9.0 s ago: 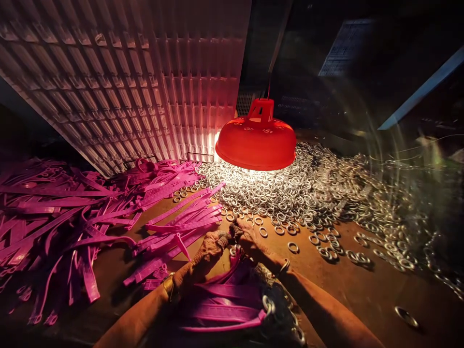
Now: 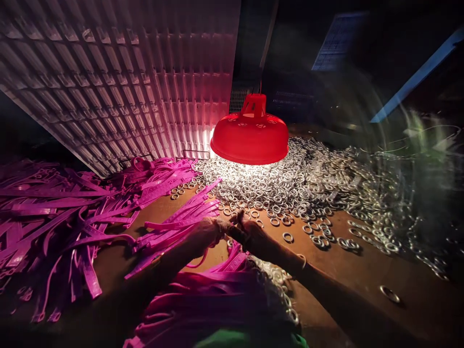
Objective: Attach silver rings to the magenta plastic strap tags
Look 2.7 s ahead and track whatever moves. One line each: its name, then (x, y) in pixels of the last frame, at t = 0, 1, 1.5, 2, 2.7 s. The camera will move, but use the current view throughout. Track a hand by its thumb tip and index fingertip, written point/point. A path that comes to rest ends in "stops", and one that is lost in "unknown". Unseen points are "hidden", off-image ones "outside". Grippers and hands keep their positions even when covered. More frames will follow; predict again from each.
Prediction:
magenta plastic strap tag: (202, 259) (183, 280) (183, 294) (182, 308) hidden
left hand: (235, 226)/(226, 236) (254, 293)/(249, 318) unknown

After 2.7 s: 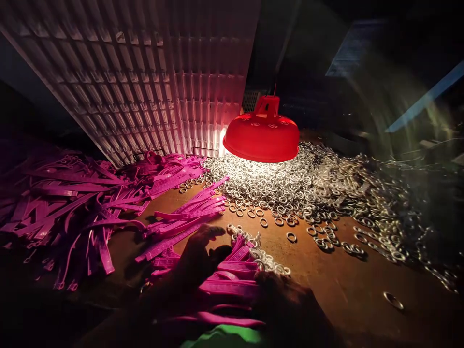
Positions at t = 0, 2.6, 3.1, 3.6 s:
bunch of magenta plastic straps: (186, 217) (187, 197) (194, 195) (196, 197)
left hand: (231, 246)/(225, 234) (204, 213)/(199, 197) (197, 202)/(193, 187) (198, 202)/(192, 188)
right hand: (260, 291)/(256, 293) (232, 217)/(230, 201) (233, 198)/(225, 185) (233, 173)/(228, 167)

